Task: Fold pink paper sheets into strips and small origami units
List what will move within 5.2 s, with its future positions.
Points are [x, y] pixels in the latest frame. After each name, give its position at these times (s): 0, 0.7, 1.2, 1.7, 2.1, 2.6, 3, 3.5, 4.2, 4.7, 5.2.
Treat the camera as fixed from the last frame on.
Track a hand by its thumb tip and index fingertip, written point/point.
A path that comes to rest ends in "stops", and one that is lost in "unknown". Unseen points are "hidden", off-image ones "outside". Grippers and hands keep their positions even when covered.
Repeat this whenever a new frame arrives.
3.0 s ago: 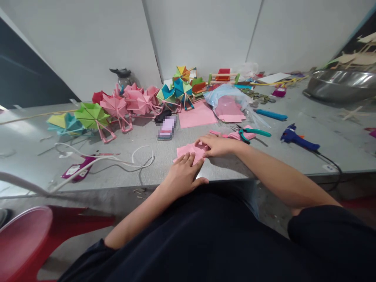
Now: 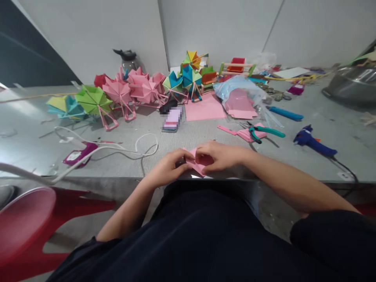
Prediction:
left hand: [191, 166]/[195, 162] [198, 168]/[201, 155] [185, 156]/[186, 143] [185, 162]/[192, 151] [189, 160]/[195, 143] [189, 158]/[190, 138] [187, 162]/[192, 164] [192, 187]/[195, 171] [194, 193]/[202, 174] [192, 193]/[199, 176] [193, 195]/[203, 177]
right hand: [202, 172]/[199, 167] [201, 174]/[204, 173] [201, 173]/[208, 172] [202, 173]/[206, 173] [201, 172]/[207, 172] [199, 170]/[206, 167] stops

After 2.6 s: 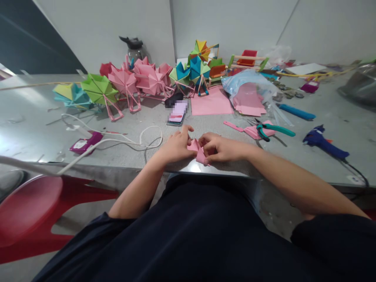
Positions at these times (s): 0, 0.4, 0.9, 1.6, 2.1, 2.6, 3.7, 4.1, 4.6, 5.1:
left hand: [194, 153]/[195, 133] [192, 157]/[196, 159] [196, 181]/[199, 166] [197, 187]/[205, 170] [195, 187]/[202, 171] [196, 189]/[207, 172] [192, 169]/[198, 166] [189, 164]/[198, 155] [184, 167]/[192, 158] [191, 183]/[199, 164]
right hand: [203, 165]/[211, 162] [204, 166]/[213, 161] [208, 170]/[210, 163] [211, 164]/[210, 163] [213, 163]/[211, 162] [209, 163]/[213, 161] [196, 157]/[208, 155] stops

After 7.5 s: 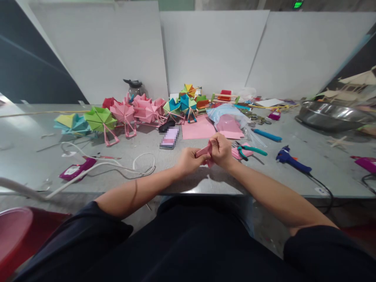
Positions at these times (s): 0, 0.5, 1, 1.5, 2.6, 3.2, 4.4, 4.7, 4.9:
folded pink origami paper: [207, 153] [208, 151] [205, 148] [206, 150] [203, 154] [200, 147] [197, 142] stops
left hand: [210, 155]/[205, 163] [208, 150]/[203, 159] [207, 153]/[201, 158] [204, 159]/[202, 159] [204, 155]/[199, 154] [198, 149]/[194, 140] [197, 141]/[192, 139] [198, 142]/[193, 145] [199, 144]/[194, 145]
right hand: [211, 138]/[210, 146] [206, 139]/[208, 139] [202, 144]/[204, 137] [205, 136]/[208, 142] [201, 141]/[206, 146] [206, 138]/[209, 143] [201, 142]/[204, 135] [202, 144]/[205, 139] [201, 146]/[202, 142]

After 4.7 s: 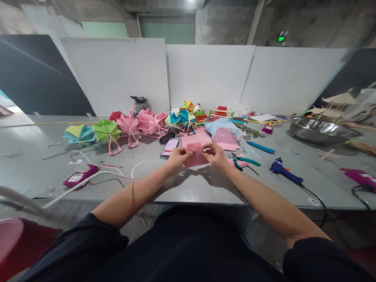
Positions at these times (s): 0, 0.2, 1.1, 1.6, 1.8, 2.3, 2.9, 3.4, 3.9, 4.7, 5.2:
left hand: [197, 152]/[192, 155] [197, 154]/[193, 155] [190, 155]/[192, 153] [194, 155]/[189, 151] [195, 154]/[188, 145] [197, 156]/[197, 156] [200, 159]/[198, 159] [195, 156]/[192, 161] [197, 157]/[194, 155] [197, 154]/[196, 159] [191, 155]/[196, 153]
right hand: [200, 154]/[203, 150] [199, 156]/[200, 153] [206, 154]/[203, 153] [203, 155]/[201, 155] [200, 154]/[202, 148] [199, 154]/[201, 151] [196, 160]/[195, 158] [199, 158]/[203, 163] [197, 159]/[198, 157] [199, 153]/[201, 148] [203, 153]/[204, 151]

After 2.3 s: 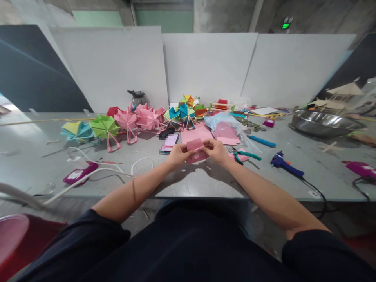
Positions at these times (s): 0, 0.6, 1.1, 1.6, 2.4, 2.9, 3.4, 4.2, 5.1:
right hand: [199, 149]/[200, 146] [196, 155]/[195, 153] [199, 153]/[203, 158] [197, 154]/[198, 152] [199, 148]/[200, 143] [203, 148]/[204, 146] [207, 151]/[200, 153] [199, 148]/[197, 151] [200, 148]/[200, 152]

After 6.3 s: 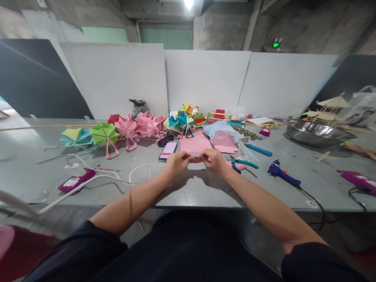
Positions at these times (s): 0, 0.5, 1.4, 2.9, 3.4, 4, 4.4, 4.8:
smartphone with lit screen: [169, 150] [169, 150] [172, 158] [167, 161] stops
left hand: [192, 158]/[191, 160] [191, 158]/[191, 161] [174, 164]/[168, 145] [187, 148]/[183, 141] [196, 162]/[196, 154] [201, 156]/[196, 153] [200, 159]/[197, 157] [200, 160]/[197, 155]
right hand: [199, 158]/[199, 160] [198, 157]/[200, 158] [197, 158]/[199, 161] [199, 159]/[200, 160] [200, 157]/[202, 153] [201, 156]/[204, 152] [200, 154]/[204, 147] [203, 151]/[205, 149]

